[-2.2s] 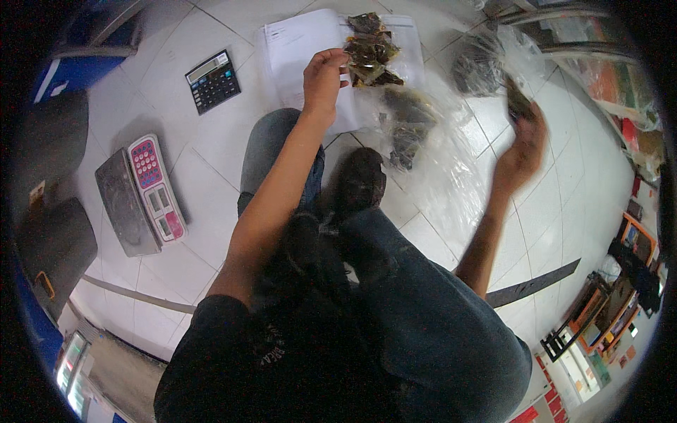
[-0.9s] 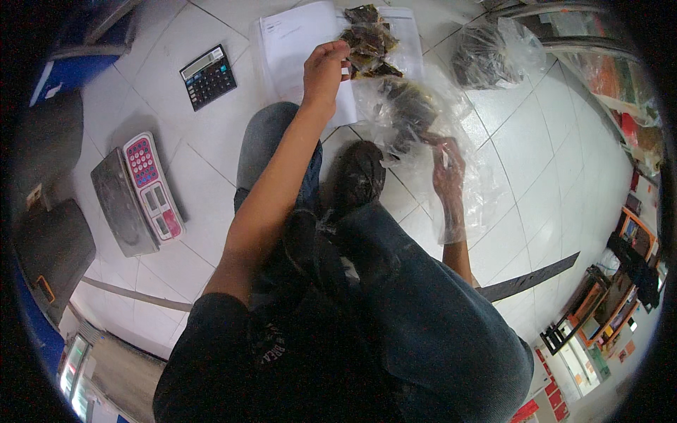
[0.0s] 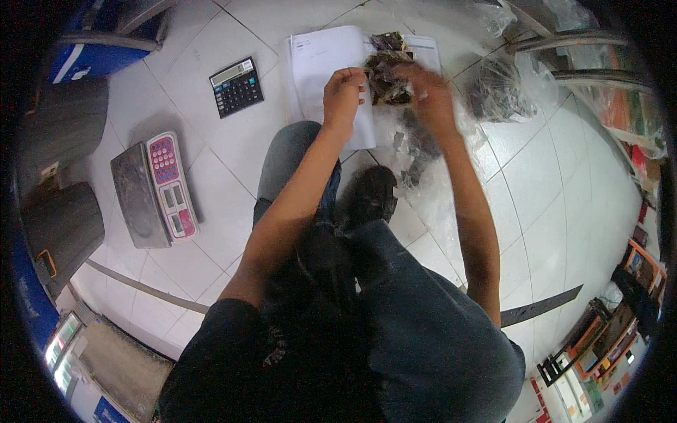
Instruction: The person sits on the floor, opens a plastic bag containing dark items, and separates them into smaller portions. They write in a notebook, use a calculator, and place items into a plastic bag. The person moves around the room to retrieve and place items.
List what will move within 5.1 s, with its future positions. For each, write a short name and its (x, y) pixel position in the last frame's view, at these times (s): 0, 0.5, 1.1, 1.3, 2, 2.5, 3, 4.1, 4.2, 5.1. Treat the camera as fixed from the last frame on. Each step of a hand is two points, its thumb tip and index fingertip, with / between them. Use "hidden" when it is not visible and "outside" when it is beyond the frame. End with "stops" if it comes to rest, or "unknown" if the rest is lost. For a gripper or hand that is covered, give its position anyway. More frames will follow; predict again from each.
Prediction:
bunch of dark leaf scraps: (387, 70) (377, 64) (405, 61) (443, 60) (585, 285) hidden hidden (557, 407) (566, 398) (638, 310)
small dark leaf scrap: (398, 100) (398, 100) (398, 100) (398, 100) (192, 144) outside outside hidden hidden (656, 252)
left hand: (362, 77)/(361, 73) (364, 78)/(361, 75) (368, 83)/(362, 76) (405, 98)/(397, 82) (248, 105)/(240, 67) unknown
right hand: (414, 84)/(399, 70) (381, 99)/(370, 44) (392, 65)/(403, 40) (433, 62)/(448, 45) (583, 255)/(578, 266) unknown

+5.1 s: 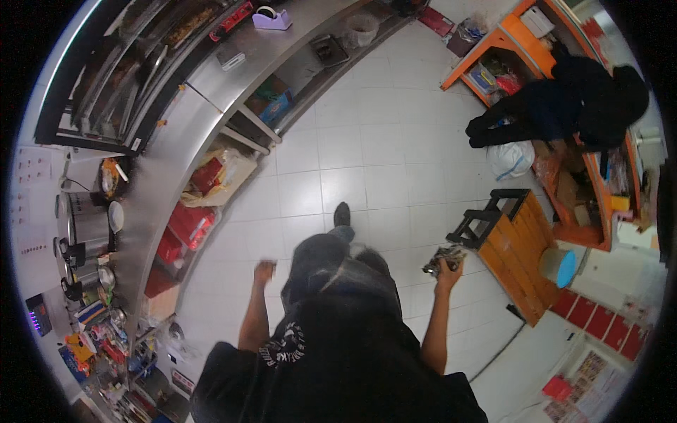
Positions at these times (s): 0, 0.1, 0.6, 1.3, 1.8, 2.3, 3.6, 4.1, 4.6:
bunch of dark leaf scraps: (444, 260) (447, 230) (455, 129) (458, 80) (373, 21) hidden hidden hidden hidden
small dark leaf scrap: (292, 214) (296, 190) (368, 59) hidden hidden hidden hidden hidden hidden
left hand: (274, 268)/(272, 264) (300, 192)/(295, 189) (367, 61)/(365, 61) (360, 33)/(353, 34) (356, 110)/(345, 111) (419, 165)/(413, 163) (377, 272)/(380, 267) (283, 380)/(289, 377) (262, 394)/(263, 390)
right hand: (441, 257)/(458, 249) (444, 229)/(460, 221) (451, 128)/(463, 126) (455, 78)/(463, 82) (368, 23)/(378, 22) (427, 75)/(425, 77) (226, 277)/(229, 276) (212, 297)/(215, 296) (194, 342)/(196, 338)

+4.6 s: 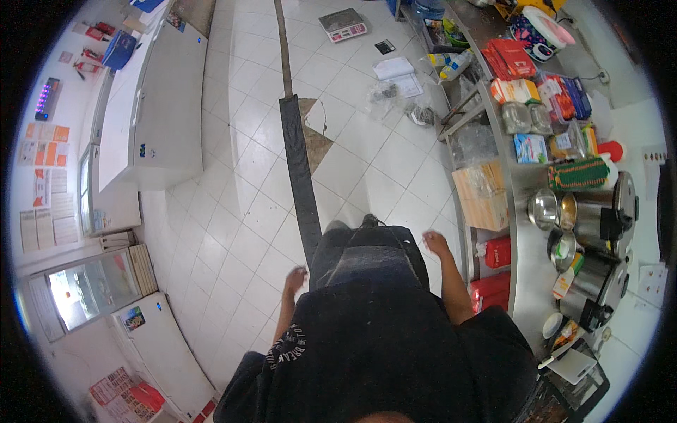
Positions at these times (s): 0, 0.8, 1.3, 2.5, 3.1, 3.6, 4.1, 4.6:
clear plastic bag of dark items: (383, 95) (383, 95) (383, 95) (387, 93) (397, 93) (389, 95) (380, 101) (368, 106)
large clear plastic bag: hidden hidden hidden (401, 83) (412, 84) (382, 78) stops
left hand: (304, 267)/(307, 266) (301, 102)/(287, 110) (303, 72)/(296, 75) (400, 78)/(405, 77) (409, 72)/(417, 69) (390, 78)/(391, 83) (385, 83)/(382, 90) (377, 84)/(381, 87)
right hand: (426, 234)/(427, 236) (352, 99)/(360, 113) (336, 95)/(339, 105) (419, 73)/(419, 73) (403, 86)/(411, 87) (411, 73)/(404, 71) (407, 75)/(401, 78) (390, 99)/(392, 103)

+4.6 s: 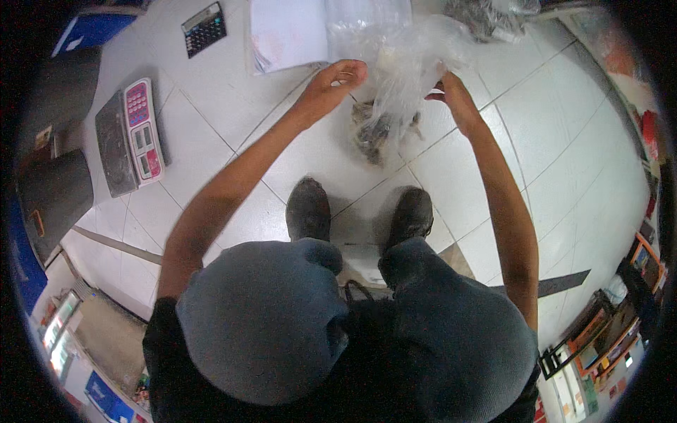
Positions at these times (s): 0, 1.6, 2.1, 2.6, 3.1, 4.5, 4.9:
clear plastic bag of dark items: (385, 122) (368, 118) (353, 118) (356, 112) (359, 108) (420, 121) (371, 112)
ballpoint pen: hidden (462, 89) (378, 86) (379, 102) (444, 89) hidden (457, 93)
left hand: (369, 82)/(367, 68) (351, 115)/(332, 104) (337, 106)/(332, 109) (327, 97)/(322, 91) (359, 98)/(335, 76) (388, 115)/(381, 103) (359, 120)/(367, 107)
right hand: (438, 64)/(427, 62) (470, 104)/(465, 93) (366, 104)/(371, 111) (370, 111)/(371, 114) (434, 92)/(447, 78) (357, 143)/(344, 141) (379, 119)/(378, 115)

